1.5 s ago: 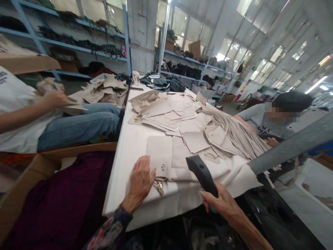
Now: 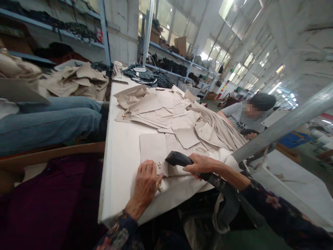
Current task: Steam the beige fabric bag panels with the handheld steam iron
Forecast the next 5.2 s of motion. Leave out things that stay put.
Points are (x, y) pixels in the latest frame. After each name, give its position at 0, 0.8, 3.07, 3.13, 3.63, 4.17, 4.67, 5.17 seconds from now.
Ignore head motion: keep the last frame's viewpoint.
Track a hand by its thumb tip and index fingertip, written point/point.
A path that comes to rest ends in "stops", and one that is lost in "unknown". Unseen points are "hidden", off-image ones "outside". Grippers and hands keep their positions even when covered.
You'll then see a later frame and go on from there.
black handheld steam iron: (185, 162) (225, 181) hidden (228, 186) (196, 188) (212, 206) (214, 192) (197, 186)
beige zippered bag panel: (166, 153) (166, 153) (155, 163) (155, 165) (152, 163) (152, 163) (151, 161) hidden
left hand: (160, 172)/(155, 163) (169, 166)/(162, 166) (149, 166)/(149, 164) (157, 170)/(158, 167) (164, 175)/(165, 167) (171, 183)/(168, 169) (166, 176)/(170, 171) unknown
right hand: (186, 170)/(192, 173) (226, 192)/(232, 201) unknown

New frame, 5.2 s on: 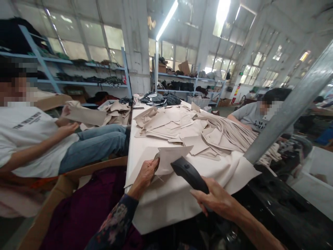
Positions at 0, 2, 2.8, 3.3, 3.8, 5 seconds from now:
black handheld steam iron: (190, 176) (203, 186) (182, 175) (177, 179) (174, 162) (164, 153)
beige zippered bag panel: hidden hidden (168, 158) (168, 158) (170, 160) (167, 169)
right hand: (192, 190)/(197, 195) (205, 200)/(211, 208) (182, 187)/(188, 194) (180, 190)/(185, 196) (174, 170)/(178, 175) (161, 156)/(164, 162)

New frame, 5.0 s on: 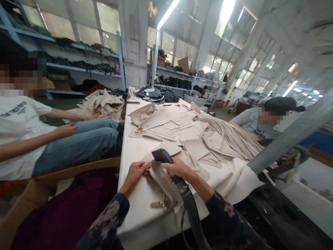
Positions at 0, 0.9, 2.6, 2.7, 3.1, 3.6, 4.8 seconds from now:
black handheld steam iron: (168, 162) (227, 192) (217, 183) (215, 182) (197, 170) (195, 159) hidden
beige zippered bag panel: (169, 179) (174, 171) (152, 204) (153, 203) (155, 195) (155, 195) hidden
left hand: (152, 163)/(151, 168) (176, 183)/(175, 176) (127, 208)/(133, 192) (133, 201)/(138, 187) (165, 186)/(168, 176) (163, 183)/(167, 176) unknown
right hand: (164, 166)/(168, 173) (227, 200)/(235, 213) (216, 193)/(223, 201) (215, 192)/(222, 199) (196, 176)/(201, 183) (193, 165)/(198, 171) unknown

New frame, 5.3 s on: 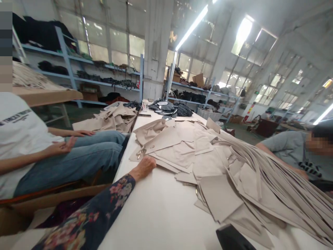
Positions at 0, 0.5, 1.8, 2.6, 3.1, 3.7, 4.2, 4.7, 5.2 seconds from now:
beige zippered bag panel: (174, 158) (174, 225) outside outside (172, 181) outside outside outside outside
beige zippered bag panel: hidden (117, 221) outside stops
left hand: (151, 164)/(153, 166) outside outside outside unknown

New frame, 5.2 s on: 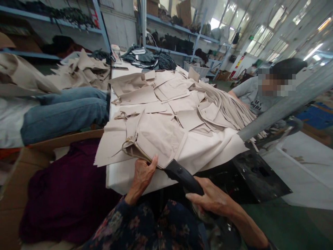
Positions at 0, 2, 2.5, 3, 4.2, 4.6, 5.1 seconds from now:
black handheld steam iron: (185, 178) (146, 135) (201, 136) (231, 168) (199, 161) (204, 150) (202, 148)
beige zippered bag panel: (157, 141) hidden (152, 117) (170, 130) (168, 135) (166, 134) (165, 135)
right hand: (188, 194)/(192, 194) (148, 149)/(156, 157) (203, 151)/(205, 160) (233, 186)/(235, 196) (199, 170)/(201, 175) (203, 158)/(205, 166) (201, 157)/(204, 165)

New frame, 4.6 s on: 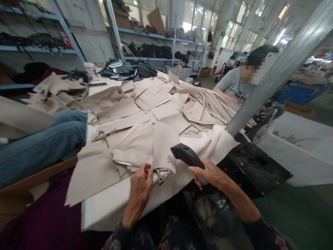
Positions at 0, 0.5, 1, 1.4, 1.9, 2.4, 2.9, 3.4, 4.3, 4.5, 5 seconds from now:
black handheld steam iron: (189, 158) (186, 156) (193, 163) (195, 169) (170, 188) (175, 168) (165, 168) (153, 172) (122, 153) (127, 140) (136, 141)
beige zippered bag panel: (147, 147) (145, 150) (145, 141) (144, 142) (143, 148) (143, 148) (141, 147) (141, 146) (146, 161) (145, 169) (148, 172)
left hand: (154, 167)/(153, 169) (148, 168)/(148, 168) (144, 153)/(147, 149) (155, 179)/(157, 179) (143, 187)/(151, 177) (142, 187)/(151, 180) (138, 184)/(146, 179) (105, 143)/(100, 139) (114, 155)/(115, 155) (118, 160)/(117, 163) (121, 160)/(123, 157)
right hand: (188, 168)/(193, 176) (185, 168)/(192, 175) (193, 176)/(200, 186) (197, 189)/(205, 199) (172, 209)/(178, 212) (173, 185)/(181, 193) (164, 185)/(172, 189) (154, 188)/(159, 189) (121, 166)/(133, 171) (126, 153)/(137, 161) (136, 154)/(149, 166)

